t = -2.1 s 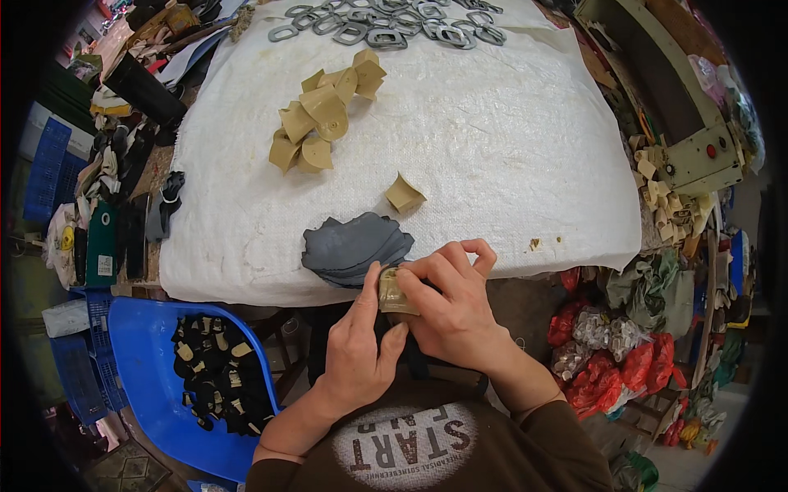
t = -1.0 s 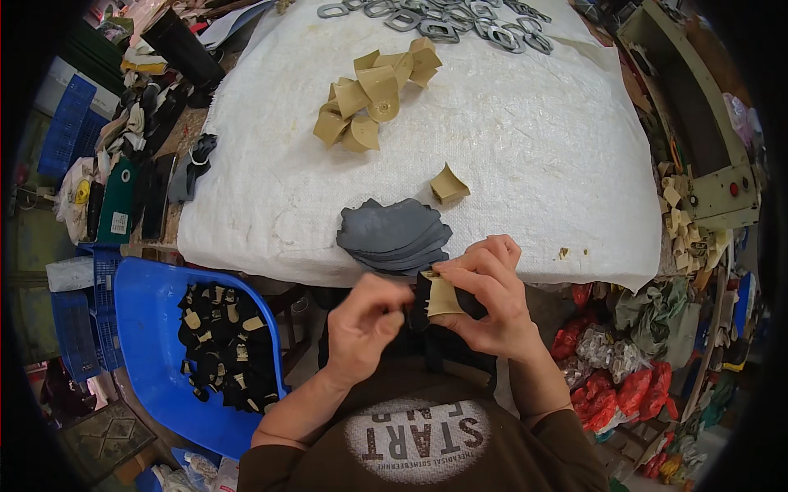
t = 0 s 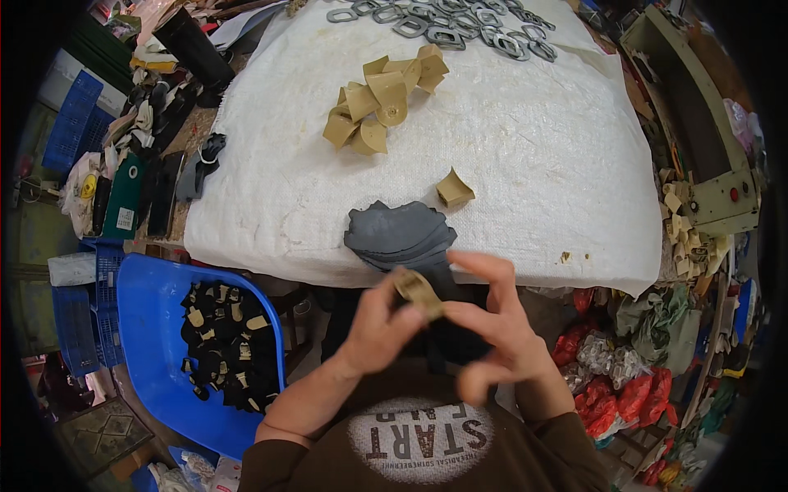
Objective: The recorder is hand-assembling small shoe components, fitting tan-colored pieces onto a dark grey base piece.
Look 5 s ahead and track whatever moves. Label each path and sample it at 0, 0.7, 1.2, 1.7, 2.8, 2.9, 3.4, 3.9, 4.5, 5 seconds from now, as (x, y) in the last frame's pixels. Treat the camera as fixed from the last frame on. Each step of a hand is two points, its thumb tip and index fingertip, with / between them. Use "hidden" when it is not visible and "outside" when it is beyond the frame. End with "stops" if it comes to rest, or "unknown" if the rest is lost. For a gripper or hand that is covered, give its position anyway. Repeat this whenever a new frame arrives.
tan plastic shoe heel: (419, 294) (415, 289) (411, 287) (435, 305) (442, 298) (439, 298) (437, 309) (455, 320) (446, 290) (460, 271)
dark grey heel cover: (432, 274) (406, 304) (424, 286) (454, 300) (453, 294) (451, 297) (425, 296) (439, 314) (432, 280) (446, 273)
left hand: (416, 300)/(427, 284) (428, 300)/(418, 276) (399, 287)/(418, 268) (429, 295)/(445, 254) (422, 281)/(458, 296) (426, 286)/(459, 296) (431, 303)/(450, 278) (452, 339)/(467, 283) (435, 296)/(441, 242) (443, 312)/(430, 256)
right hand: (441, 358)/(448, 305) (439, 299)/(439, 290) (444, 325)/(437, 283) (453, 325)/(434, 262) (457, 319)/(454, 300) (456, 319)/(452, 288) (439, 330)/(427, 279) (465, 288)/(442, 288) (455, 298)/(447, 264) (467, 281)/(464, 241)

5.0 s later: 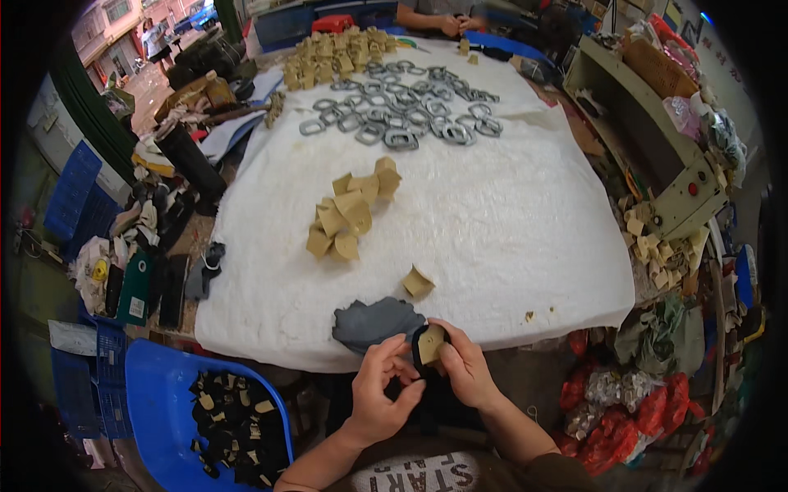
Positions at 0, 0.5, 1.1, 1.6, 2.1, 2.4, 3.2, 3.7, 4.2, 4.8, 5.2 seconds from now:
tan plastic shoe heel: (431, 346) (415, 365) (433, 389) (421, 376) (397, 375) hidden hidden hidden hidden hidden hidden
dark grey heel cover: (419, 349) (403, 362) (413, 361) (422, 359) (396, 359) hidden hidden hidden hidden hidden hidden
dark grey heel cover: hidden hidden hidden hidden hidden (375, 322) (363, 320) stops
left hand: (419, 381)/(401, 337) (418, 372)/(409, 330) (428, 393)/(434, 348) (412, 371)/(425, 348) (383, 369)/(395, 347) (276, 388)/(268, 372) (366, 369)/(369, 360) (367, 367)/(370, 345) stops
right hand: (438, 353)/(431, 321) (425, 368)/(414, 337) (428, 369)/(419, 378) (440, 366)/(412, 357) (413, 373)/(394, 348) (418, 348)/(414, 331) (383, 330)/(380, 320) (379, 324)/(378, 317) (378, 320)/(379, 316) (387, 321)/(390, 317) (381, 323)/(385, 319)

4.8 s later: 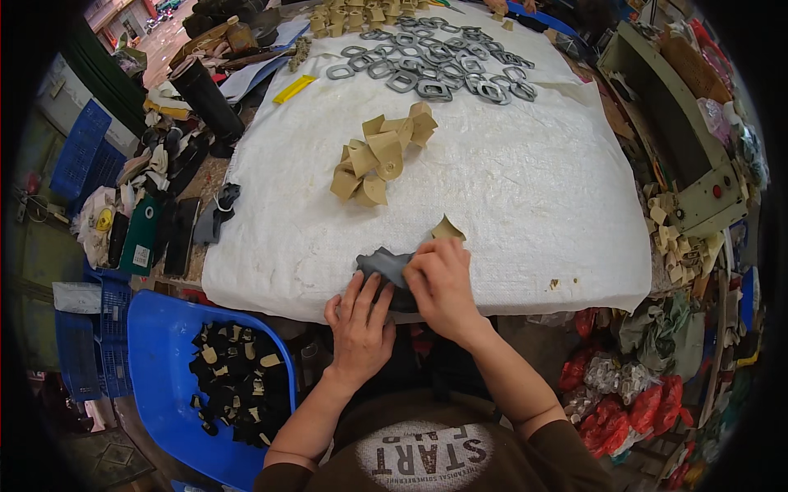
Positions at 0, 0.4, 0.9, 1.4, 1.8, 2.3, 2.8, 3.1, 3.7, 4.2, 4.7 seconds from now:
right hand: (410, 275)/(414, 271) (401, 277)/(406, 273) (404, 294)/(407, 284) (406, 288)/(409, 285) (407, 286)/(407, 277) (406, 286)/(408, 279) (398, 289)/(401, 284) (397, 289)/(402, 283) (397, 285)/(392, 277) (404, 283)/(402, 276) (436, 277)/(441, 263)

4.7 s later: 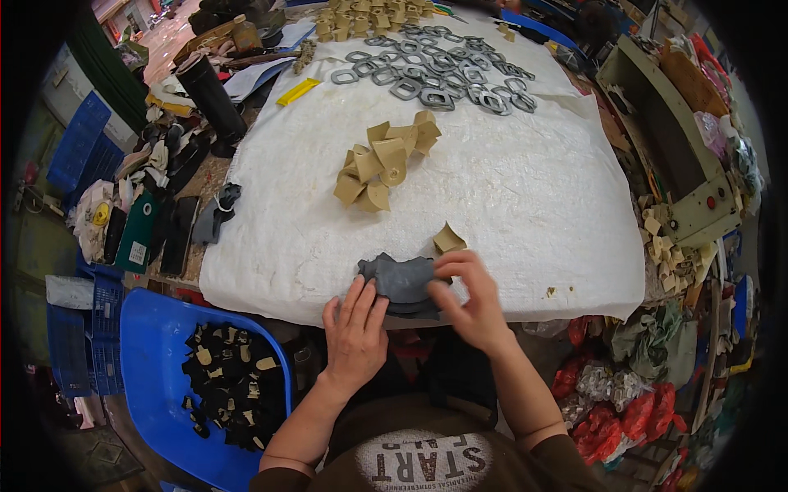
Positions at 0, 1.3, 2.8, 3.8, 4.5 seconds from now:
dark grey heel cover: (401, 276) (538, 299) (404, 277) (384, 290) (390, 291)
left hand: (375, 326)/(381, 300) (365, 328)/(384, 292) (382, 332)/(387, 291) (371, 297)/(393, 290) (370, 297)/(395, 291)
right hand: (438, 283)/(444, 269) (565, 304)/(569, 297) (439, 301)/(437, 278) (474, 475)/outside (464, 266)/(457, 209)

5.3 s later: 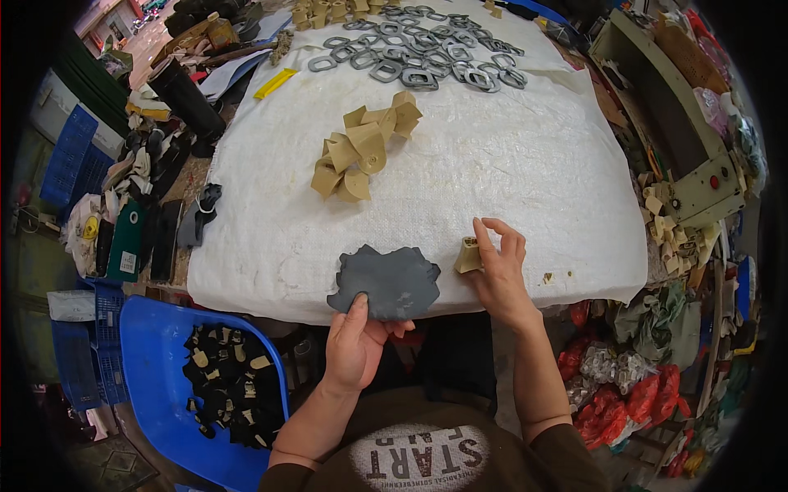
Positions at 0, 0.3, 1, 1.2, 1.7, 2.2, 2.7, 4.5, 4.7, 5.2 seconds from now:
tan plastic shoe heel: (470, 256) (480, 250) (431, 334) (422, 334) (422, 333) (423, 318) (432, 315) (429, 341) stops
dark grey heel cover: (383, 289) (385, 296) (391, 308) (388, 311) (379, 321) (392, 317) (403, 312) (416, 331) (416, 328) (411, 338)
left hand: (360, 294)/(388, 286) (360, 301)/(384, 274) (377, 316)/(401, 280) unknown
right hand: (467, 275)/(475, 221) (472, 270)/(483, 228) (421, 354)/(449, 312) (415, 352)/(440, 317) (414, 351)/(436, 315) (427, 336)/(428, 306) (431, 335)/(435, 305) (438, 362)/(438, 340) (437, 356)/(436, 340) (433, 351)/(437, 330)

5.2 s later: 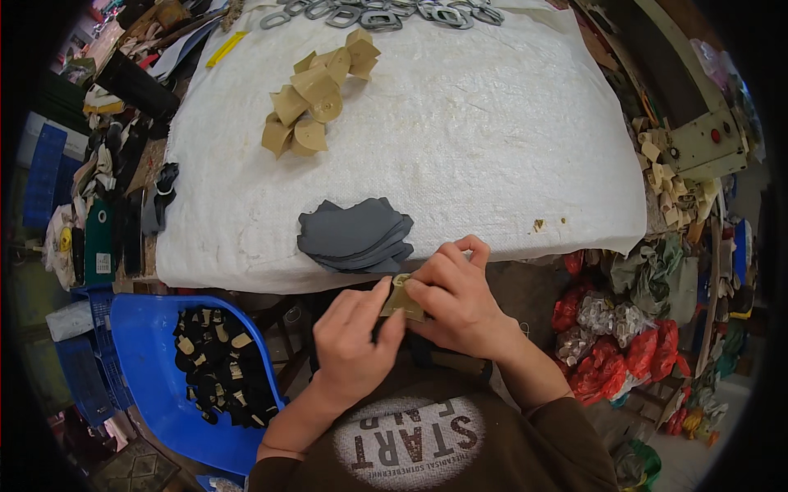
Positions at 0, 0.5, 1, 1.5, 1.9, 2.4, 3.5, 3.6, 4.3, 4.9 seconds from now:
tan plastic shoe heel: (401, 299) (414, 311) (426, 298) (418, 311) (409, 313) (377, 289) (377, 290) (395, 306) (409, 312) (406, 304)
dark grey heel cover: (384, 303) (438, 311) (450, 300) (440, 313) (392, 310) (400, 269) (394, 285) (427, 305) (422, 303) (422, 298)
left hand: (384, 304)/(385, 283) (394, 303)/(430, 312) (382, 303)/(390, 279) (418, 325)/(406, 321) (387, 327)/(387, 280) (388, 302)/(387, 266) (377, 299)/(385, 267) (385, 309)/(399, 263) (401, 313)/(411, 264) (395, 295)/(426, 293)
right hand: (412, 315)/(412, 291) (408, 335)/(409, 297) (416, 323)/(420, 284) (412, 339)/(412, 300) (415, 328)/(407, 305) (441, 385)/(452, 289) (418, 337)/(397, 295) (435, 312)/(422, 269) (421, 286)/(409, 265) (430, 337)/(420, 309)

